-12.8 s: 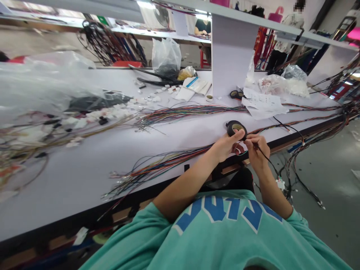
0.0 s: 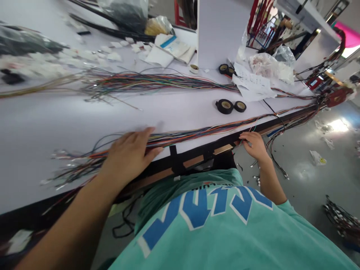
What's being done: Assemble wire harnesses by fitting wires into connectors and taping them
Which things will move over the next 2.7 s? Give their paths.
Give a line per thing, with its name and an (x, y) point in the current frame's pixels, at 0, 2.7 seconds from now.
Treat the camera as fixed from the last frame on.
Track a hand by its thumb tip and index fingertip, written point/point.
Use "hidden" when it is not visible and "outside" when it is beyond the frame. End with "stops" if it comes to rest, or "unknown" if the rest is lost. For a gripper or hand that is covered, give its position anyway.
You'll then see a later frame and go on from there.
wire harness with white connector: (239, 143) (251, 134)
right hand: (244, 141)/(237, 140) (261, 119)/(257, 118)

